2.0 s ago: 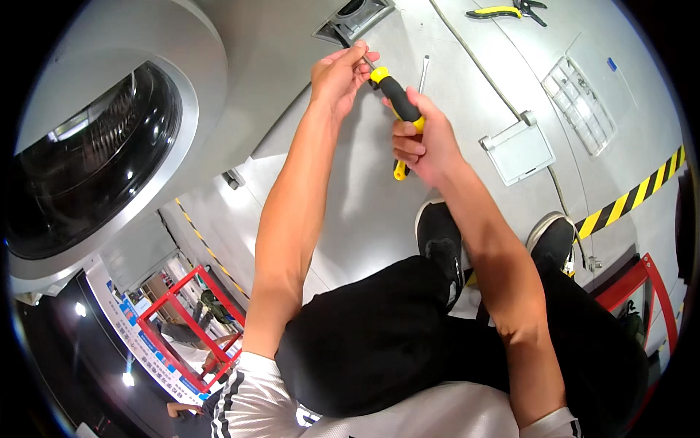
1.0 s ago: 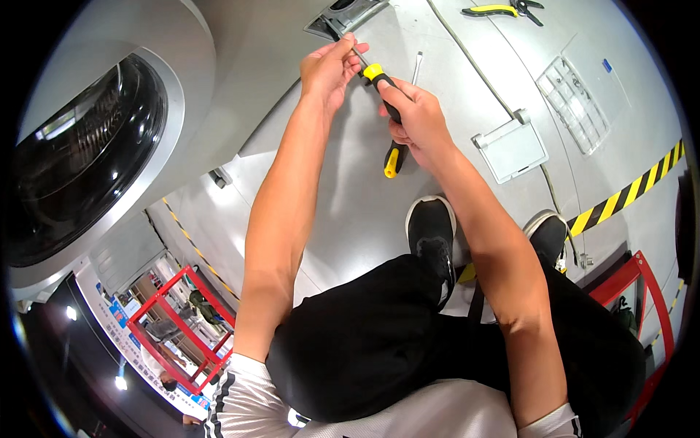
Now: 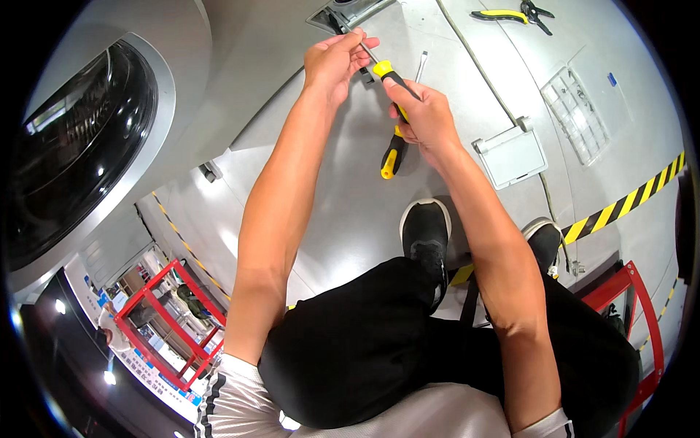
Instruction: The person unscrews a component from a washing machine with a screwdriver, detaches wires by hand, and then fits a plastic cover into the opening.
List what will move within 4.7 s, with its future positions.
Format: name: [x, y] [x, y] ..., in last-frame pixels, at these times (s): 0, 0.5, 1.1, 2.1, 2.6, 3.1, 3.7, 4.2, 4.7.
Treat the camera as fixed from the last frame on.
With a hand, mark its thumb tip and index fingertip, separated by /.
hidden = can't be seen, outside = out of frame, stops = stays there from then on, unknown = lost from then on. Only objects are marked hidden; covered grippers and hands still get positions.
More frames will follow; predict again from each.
Phillips screwdriver with black and yellow handle: [384, 69] [381, 74] [386, 70] [389, 66] [445, 85] [465, 101] [466, 103] [468, 104] [478, 114]
short black rubber hose: [337, 26] [337, 26] [337, 26] [341, 54] [323, 46] [330, 31] [330, 25] [337, 13] [335, 17]
left hand: [361, 30]/[366, 37] [362, 33]/[363, 41] [373, 53]/[358, 42] [371, 62]/[357, 57] [350, 39]/[344, 35] [350, 24]/[338, 20] [355, 22]/[334, 18] [358, 20]/[340, 9] [370, 20]/[348, 18]
right hand: [388, 85]/[390, 103] [383, 88]/[386, 100] [389, 78]/[388, 97] [402, 67]/[389, 83] [454, 89]/[445, 102] [475, 107]/[461, 116] [477, 107]/[465, 119] [477, 109]/[466, 122] [482, 129]/[490, 122]

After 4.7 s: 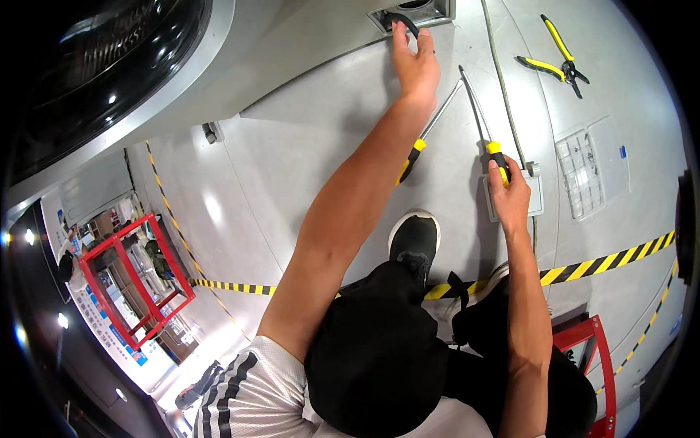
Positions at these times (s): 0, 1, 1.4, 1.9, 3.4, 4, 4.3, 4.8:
Phillips screwdriver with black and yellow handle: [493, 148] [478, 99] stops
short black rubber hose: [408, 23] [388, 24] [373, 29] [374, 27] [388, 41] [385, 24] [386, 47] [382, 47]
left hand: [424, 33]/[401, 24] [396, 30]/[389, 17] [384, 31]/[383, 20] [395, 27]/[393, 16] [398, 47]/[404, 40] [387, 41]/[399, 32] [383, 34]/[397, 28] [382, 33]/[392, 31]
right hand: [493, 163]/[500, 158] [409, 38]/[407, 33] [389, 28]/[386, 32] [388, 27]/[383, 30] [386, 26]/[376, 34] [376, 24]/[383, 42] [380, 24]/[382, 46] [391, 28]/[382, 35]

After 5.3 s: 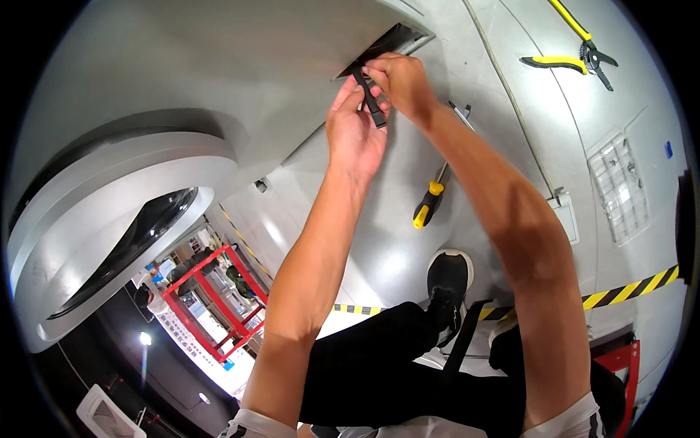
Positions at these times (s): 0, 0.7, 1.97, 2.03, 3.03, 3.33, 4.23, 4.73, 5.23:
flathead screwdriver with black and yellow handle: [436, 188] [436, 188] [436, 188] [436, 188] [436, 188] [445, 194] [421, 159] [411, 159] [421, 153]
short black rubber hose: [370, 100] [367, 86] [374, 112] [375, 117] [380, 101] [370, 88] [365, 93] stops
left hand: [361, 88]/[365, 72] [350, 75]/[360, 67] [370, 94]/[369, 80] [374, 97]/[375, 82] [393, 110]/[398, 107] [381, 93]/[383, 83] [358, 79]/[357, 68] stops
right hand: [371, 69]/[368, 64] [371, 76]/[369, 69] [355, 80]/[370, 95] [354, 79]/[369, 95] [424, 175]/[437, 164] [441, 197]/[452, 183] [412, 156]/[416, 124] [412, 158]/[407, 124] [419, 153]/[418, 125]

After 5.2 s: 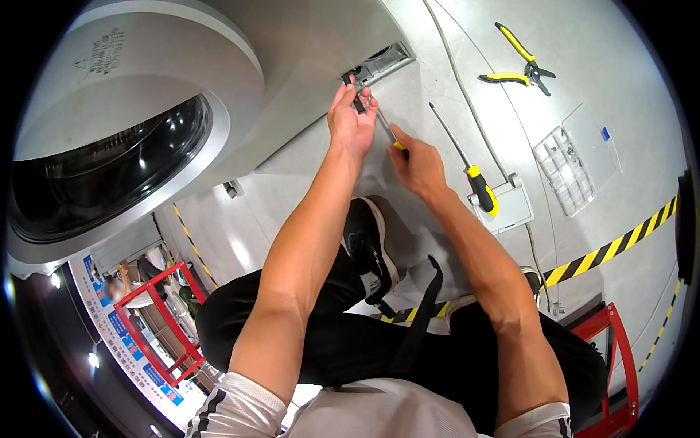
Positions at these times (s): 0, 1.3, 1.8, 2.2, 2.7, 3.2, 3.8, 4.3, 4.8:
flathead screwdriver with black and yellow handle: [398, 146] [380, 143] [383, 140] [409, 159] [500, 112] [585, 102] [591, 111] stops
light gray plastic cover: [503, 207] [503, 207] [503, 207] [503, 207] [503, 207] [503, 207] [503, 207] [505, 210] [541, 243]
short black rubber hose: [355, 95] [360, 94] [360, 91] [357, 77] [354, 86] stops
left hand: [349, 85]/[351, 76] [353, 85]/[351, 79] [353, 80]/[354, 80] [350, 83]/[348, 81] [334, 73]/[367, 83] [346, 134]/[348, 126] [346, 123]/[353, 99] [394, 169]/[401, 158] [421, 184]/[424, 187]
right hand: [394, 149]/[394, 127] [381, 148]/[380, 123] [379, 146]/[379, 122] [402, 161]/[403, 136] [492, 113]/[496, 89] [584, 106]/[588, 91] [539, 142]/[537, 130] [523, 191]/[530, 179] [544, 202]/[546, 201]

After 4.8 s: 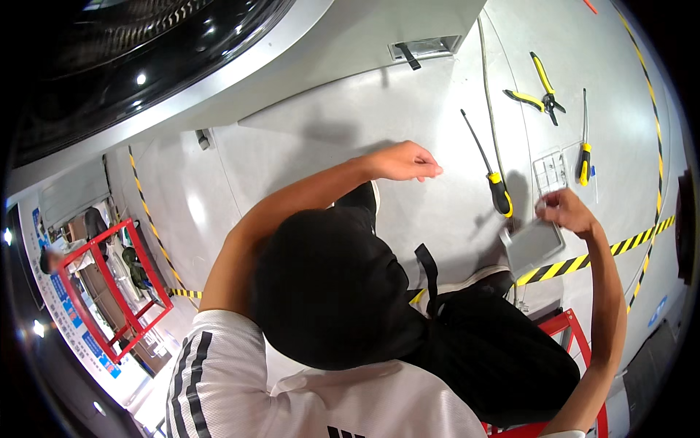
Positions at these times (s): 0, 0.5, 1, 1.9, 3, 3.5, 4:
light gray plastic cover: [534, 244] [457, 112] [427, 86] [415, 79] [416, 81] [416, 76] [418, 75]
left hand: [435, 170]/[431, 173] [429, 120]/[429, 120] [402, 97]/[397, 95] [389, 89]/[395, 94] stops
right hand: [539, 210]/[538, 210] [480, 96]/[483, 95] [442, 80]/[452, 72] [435, 72]/[444, 67] [434, 75]/[444, 76] [432, 68]/[448, 65] [436, 69]/[451, 63]

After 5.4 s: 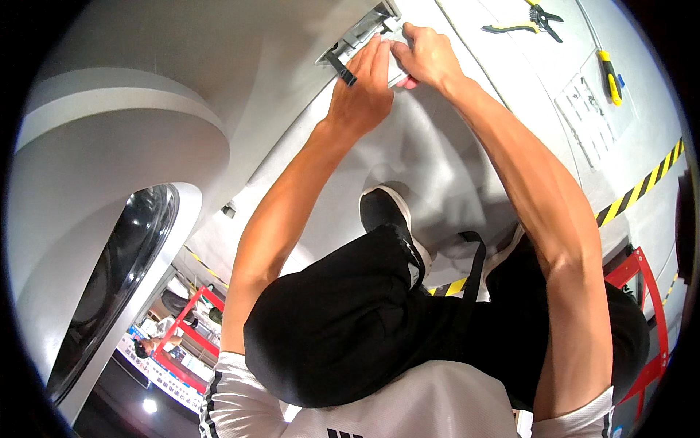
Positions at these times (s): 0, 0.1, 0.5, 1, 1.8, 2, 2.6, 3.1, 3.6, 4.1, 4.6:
left hand: [379, 74]/[386, 46] [381, 74]/[387, 45] [374, 87]/[387, 58] [380, 80]/[389, 57] [384, 87]/[386, 57] [391, 82]/[386, 44] [410, 82]/[381, 18] [415, 89]/[379, 12] [409, 88]/[376, 9] [410, 80]/[377, 11] [391, 48]/[391, 20]

